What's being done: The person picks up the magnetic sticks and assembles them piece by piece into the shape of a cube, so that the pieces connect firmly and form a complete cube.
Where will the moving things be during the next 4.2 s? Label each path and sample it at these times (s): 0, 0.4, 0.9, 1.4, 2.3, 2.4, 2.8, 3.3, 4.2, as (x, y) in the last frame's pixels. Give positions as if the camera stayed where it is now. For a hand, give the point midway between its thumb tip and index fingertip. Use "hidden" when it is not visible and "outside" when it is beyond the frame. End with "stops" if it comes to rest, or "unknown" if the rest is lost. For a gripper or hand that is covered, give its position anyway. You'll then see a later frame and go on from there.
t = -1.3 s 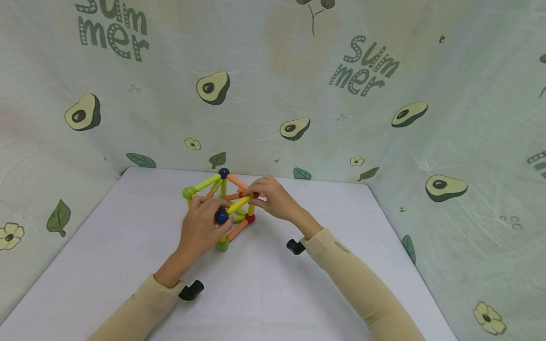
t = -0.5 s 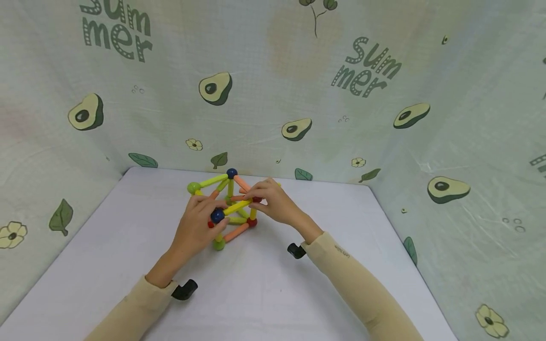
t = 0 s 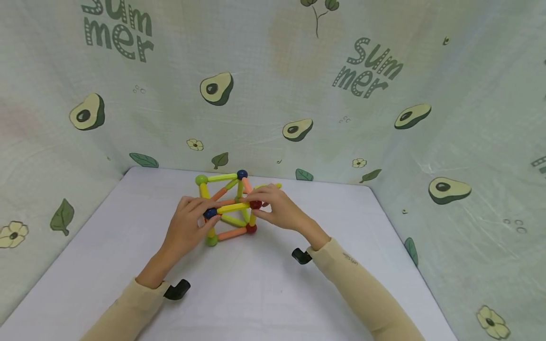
long yellow magnetic stick: (275, 187) (275, 187) (269, 189) (277, 192) (284, 209) (278, 215) (249, 228) (226, 233) (224, 233)
right hand: (248, 208) (273, 194) (271, 191) (280, 194) (286, 212) (281, 218) (252, 233) (229, 236) (231, 235)

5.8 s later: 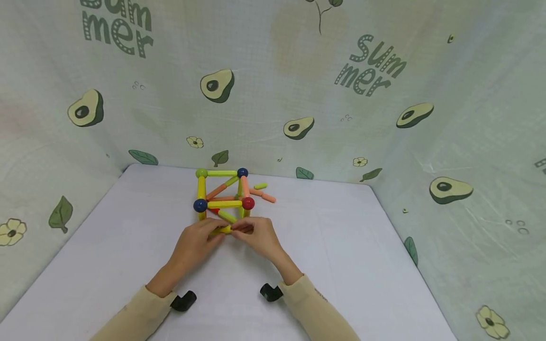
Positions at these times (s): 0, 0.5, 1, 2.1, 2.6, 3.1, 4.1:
short orange magnetic stick: (269, 198) (269, 198) (269, 199) (268, 210) (252, 226) (238, 228) (245, 227)
right hand: (231, 234) (264, 209) (272, 201) (271, 214) (256, 230) (241, 232) (242, 233)

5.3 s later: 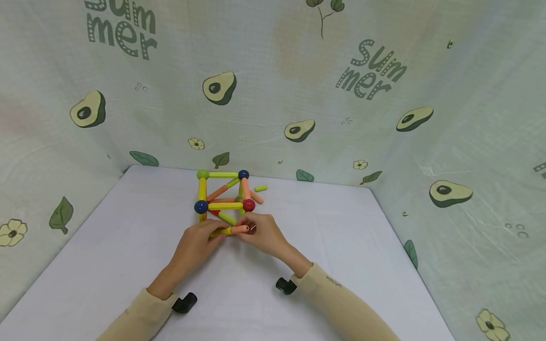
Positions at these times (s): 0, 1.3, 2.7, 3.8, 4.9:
long yellow magnetic stick: (221, 232) hidden (223, 226) (242, 233) (240, 232)
short orange magnetic stick: (240, 229) (238, 217) (242, 214) hidden hidden
left hand: (226, 235) (231, 224) (199, 174) (195, 203) (189, 207)
right hand: (236, 234) (240, 212) (246, 207) (263, 194) (267, 204)

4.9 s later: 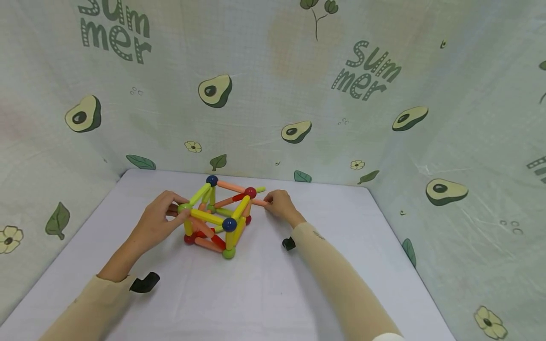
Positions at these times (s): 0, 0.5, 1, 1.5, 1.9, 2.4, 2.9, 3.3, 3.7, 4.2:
long orange magnetic stick: (260, 203) (271, 185) (241, 190) (220, 204) (216, 202) stops
left hand: (186, 210) (193, 213) (197, 212) (201, 209) stops
right hand: (264, 205) (277, 188) (250, 192) (226, 205) (224, 203) (247, 181) (265, 189) (260, 193) (259, 196) (263, 200)

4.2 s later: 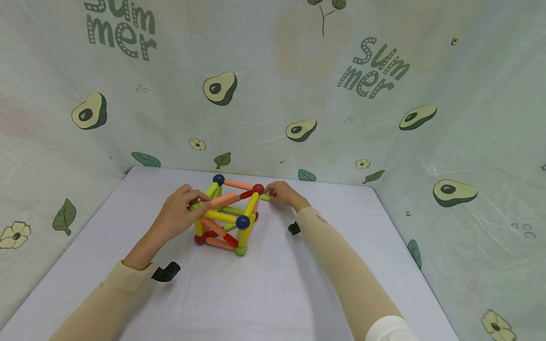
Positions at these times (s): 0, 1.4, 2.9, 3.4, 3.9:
short green magnetic stick: (265, 198) (244, 191) stops
left hand: (208, 206) (209, 206) (229, 201) stops
right hand: (267, 198) (242, 195) (254, 190) stops

